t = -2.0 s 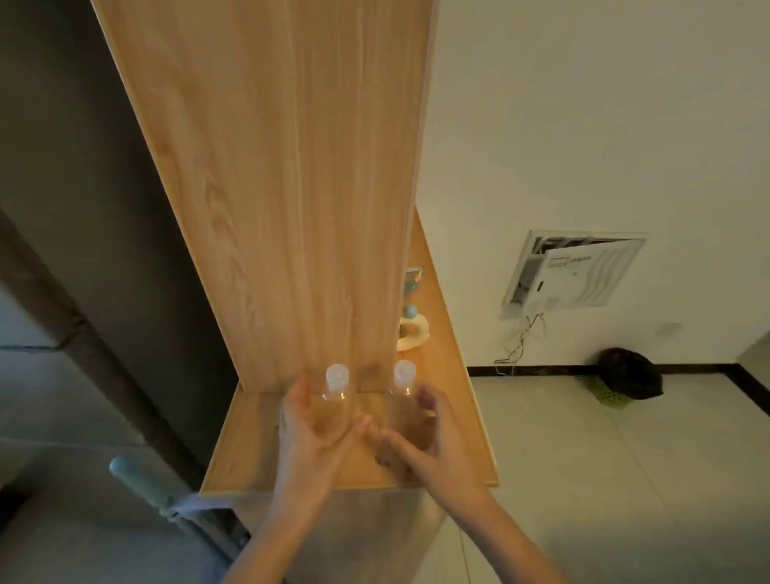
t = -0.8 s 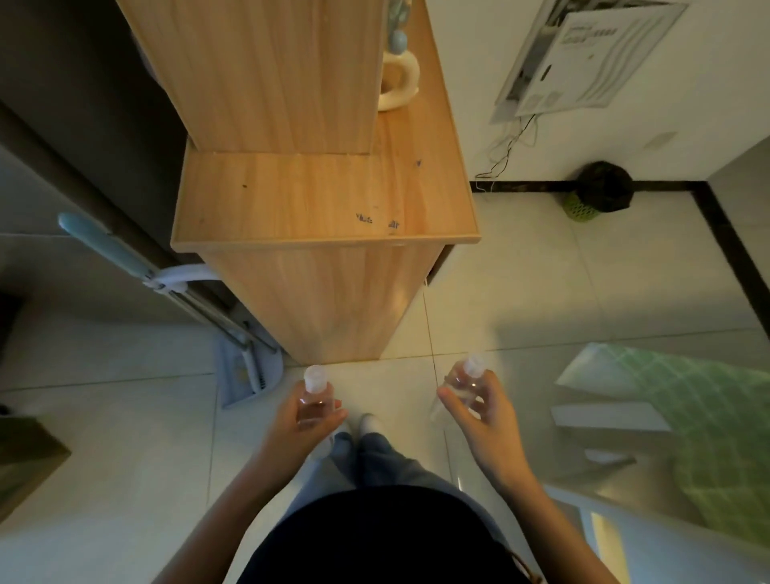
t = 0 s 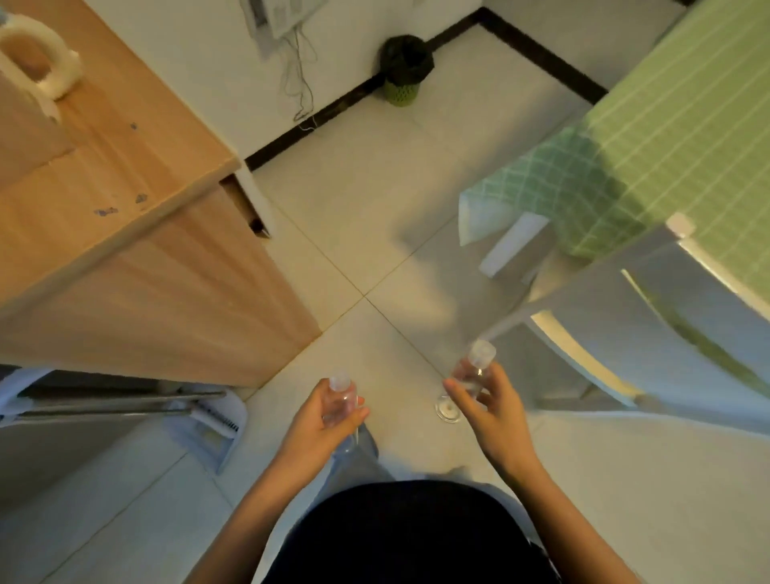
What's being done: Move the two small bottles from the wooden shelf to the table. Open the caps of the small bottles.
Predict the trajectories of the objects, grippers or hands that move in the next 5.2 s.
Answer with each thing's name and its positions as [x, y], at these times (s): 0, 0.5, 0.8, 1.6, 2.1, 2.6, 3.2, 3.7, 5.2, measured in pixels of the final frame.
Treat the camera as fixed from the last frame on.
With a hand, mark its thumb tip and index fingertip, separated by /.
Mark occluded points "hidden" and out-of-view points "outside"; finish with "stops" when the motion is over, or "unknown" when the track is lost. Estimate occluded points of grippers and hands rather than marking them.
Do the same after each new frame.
small clear plastic bottle: [343, 413] [572, 472] [721, 529] outside outside outside outside outside outside
small clear plastic bottle: [466, 384] [721, 542] outside outside outside outside outside outside outside
small translucent bottle cap: [340, 382] [581, 434] [739, 502] outside outside outside outside outside outside
small translucent bottle cap: [481, 353] [746, 519] outside outside outside outside outside outside outside
left hand: [362, 411]/[356, 395] [589, 481]/[596, 462] [735, 550]/[748, 529] outside outside outside outside outside outside
right hand: [444, 381]/[455, 366] [700, 527]/[711, 514] outside outside outside outside outside outside outside

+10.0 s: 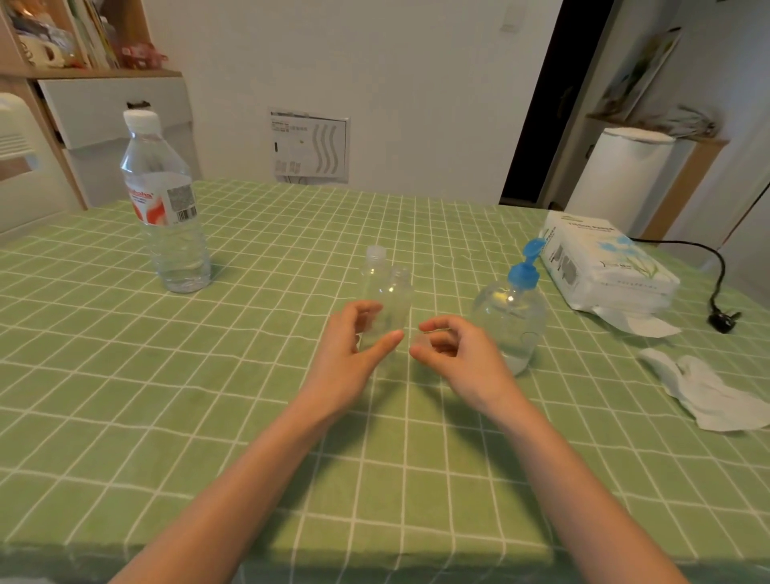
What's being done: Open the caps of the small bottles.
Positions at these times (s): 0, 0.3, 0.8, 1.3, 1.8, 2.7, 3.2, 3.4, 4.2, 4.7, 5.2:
small clear plastic bottle: [373, 284] [373, 284] [373, 284] [373, 284] [373, 295] [383, 379] [379, 392] [379, 390] [379, 391] [384, 389] [347, 370]
small translucent bottle cap: [377, 254] [377, 254] [377, 254] [377, 254] [378, 253] [408, 348] [405, 362] [407, 361] [409, 363] [411, 361] [413, 373]
left hand: [400, 331]/[384, 301] [402, 337]/[384, 306] [401, 333]/[380, 307] [361, 300]/[362, 327] [388, 300]/[372, 280] [409, 405]/[385, 374] [400, 412]/[382, 386] [400, 412]/[383, 376] [399, 415]/[380, 381] [405, 414]/[385, 378] [382, 390]/[365, 371]
right hand: [408, 343]/[415, 326] [403, 346]/[411, 326] [403, 348]/[414, 330] [405, 356]/[419, 326] [409, 366]/[425, 334] [382, 332]/[404, 349] [387, 363]/[386, 349] [381, 360]/[395, 359] [389, 365]/[387, 351] [392, 363]/[383, 349] [399, 376]/[414, 363]

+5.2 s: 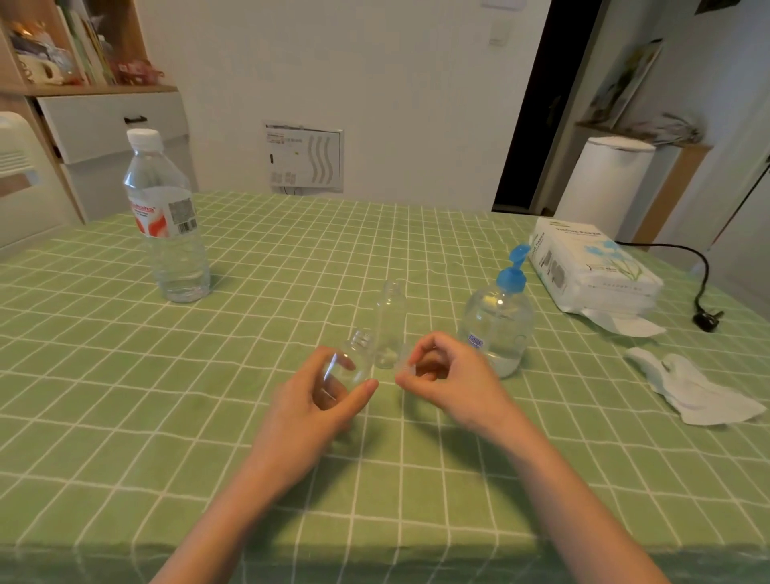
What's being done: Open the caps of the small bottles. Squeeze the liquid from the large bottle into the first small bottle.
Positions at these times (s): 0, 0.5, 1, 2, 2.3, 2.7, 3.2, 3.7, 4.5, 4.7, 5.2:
small clear plastic bottle: [344, 371] [342, 373] [439, 334] [483, 300] [485, 298] [487, 296] [488, 306] [489, 299] stops
small translucent bottle cap: [407, 373] [395, 386] [418, 391] [418, 391] hidden hidden hidden hidden hidden hidden hidden
left hand: [377, 389]/[361, 373] [373, 391]/[358, 375] [457, 339]/[443, 339] [509, 297]/[492, 294] [514, 297]/[495, 296] [510, 298]/[496, 291] [510, 305]/[495, 303] [511, 302]/[497, 294] stops
right hand: [395, 377]/[409, 365] [378, 400]/[388, 374] [474, 358]/[469, 352] [490, 210]/[479, 232] [481, 211]/[478, 242] [483, 213]/[478, 245] [478, 240]/[479, 256] [483, 228]/[482, 237] [480, 230]/[480, 235] [475, 239]/[474, 250] [468, 225]/[469, 240]

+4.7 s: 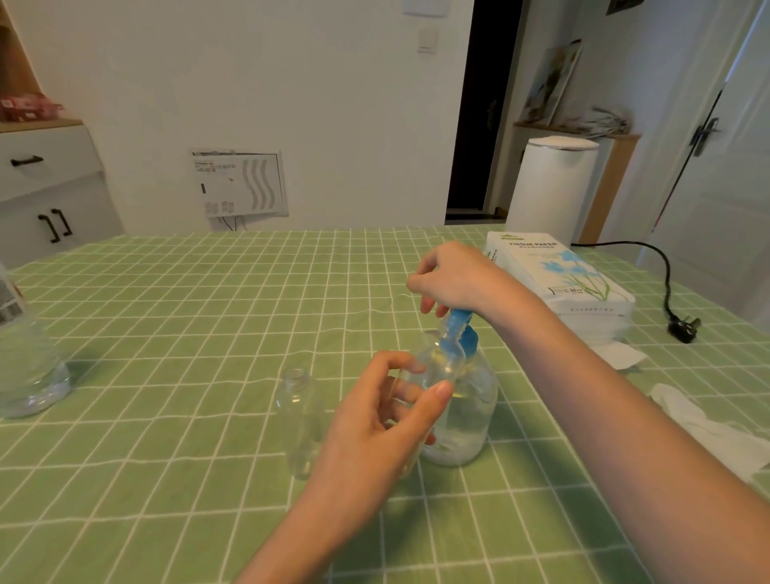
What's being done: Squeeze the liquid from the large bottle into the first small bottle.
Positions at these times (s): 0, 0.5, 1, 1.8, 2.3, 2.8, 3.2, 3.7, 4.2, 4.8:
right hand: [411, 281]/[413, 291] [399, 265]/[405, 281] [397, 285]/[402, 294] [402, 283]/[409, 291] [402, 295]/[407, 300] [401, 283]/[401, 289] [400, 278]/[402, 268] [400, 297]/[397, 275] [398, 288]/[392, 273] [398, 281]/[396, 264]

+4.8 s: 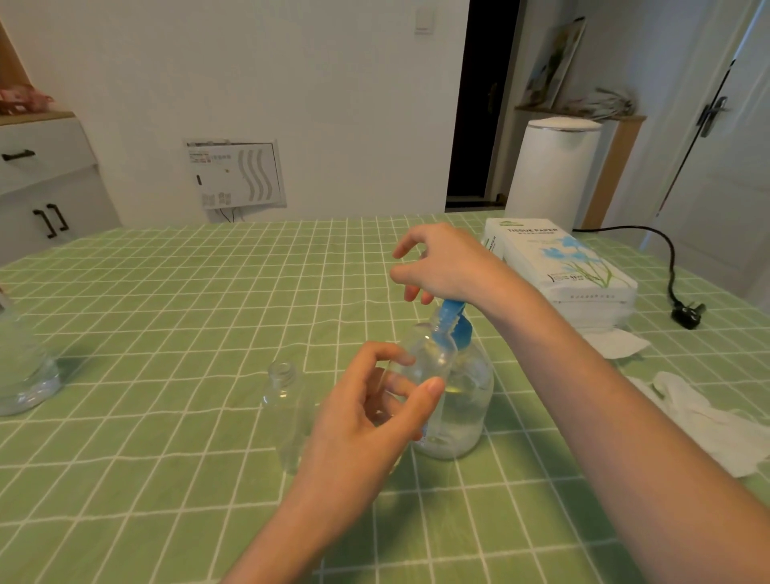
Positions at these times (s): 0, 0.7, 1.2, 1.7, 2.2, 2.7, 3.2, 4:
right hand: [390, 271]/[389, 253] [387, 266]/[387, 243] [389, 272]/[389, 251] [390, 277]/[389, 257] [390, 265]/[391, 248] [393, 262]/[393, 256] [385, 235]/[398, 282] [381, 244]/[395, 289]

